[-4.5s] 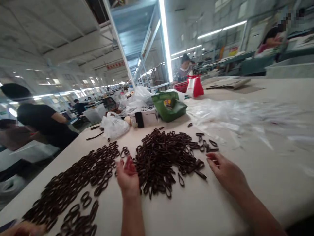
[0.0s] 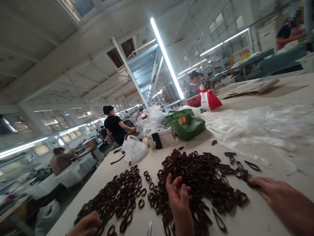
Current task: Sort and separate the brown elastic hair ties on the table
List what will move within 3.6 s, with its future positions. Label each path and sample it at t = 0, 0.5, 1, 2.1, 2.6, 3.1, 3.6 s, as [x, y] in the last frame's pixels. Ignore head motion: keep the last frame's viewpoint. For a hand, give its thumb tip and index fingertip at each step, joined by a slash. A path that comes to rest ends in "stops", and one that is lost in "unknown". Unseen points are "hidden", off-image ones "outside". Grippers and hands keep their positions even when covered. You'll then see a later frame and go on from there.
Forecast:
brown elastic hair tie: hidden hidden [218, 205] [220, 212] [217, 207] [222, 202] [139, 190]

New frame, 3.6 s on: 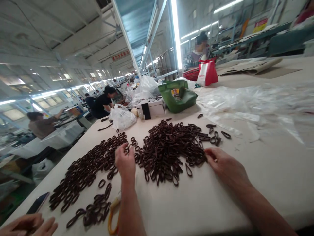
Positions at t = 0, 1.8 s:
left hand: [133, 147]/[130, 145] [195, 162]/[187, 164]
right hand: [209, 154]/[206, 154] [200, 170]/[199, 168]

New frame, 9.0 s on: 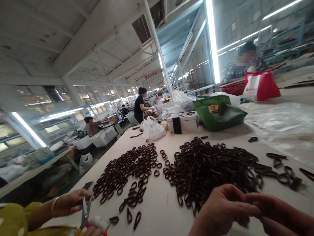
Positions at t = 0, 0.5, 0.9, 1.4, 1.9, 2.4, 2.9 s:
brown elastic hair tie: hidden [262, 210] [252, 206] [252, 203] [213, 183] hidden hidden
left hand: [263, 214]/[243, 204] [270, 222]/[257, 216] [250, 205]/[242, 205] [254, 205]/[247, 204] [214, 178]/[213, 180] [176, 143]/[172, 135] [260, 142]/[253, 139]

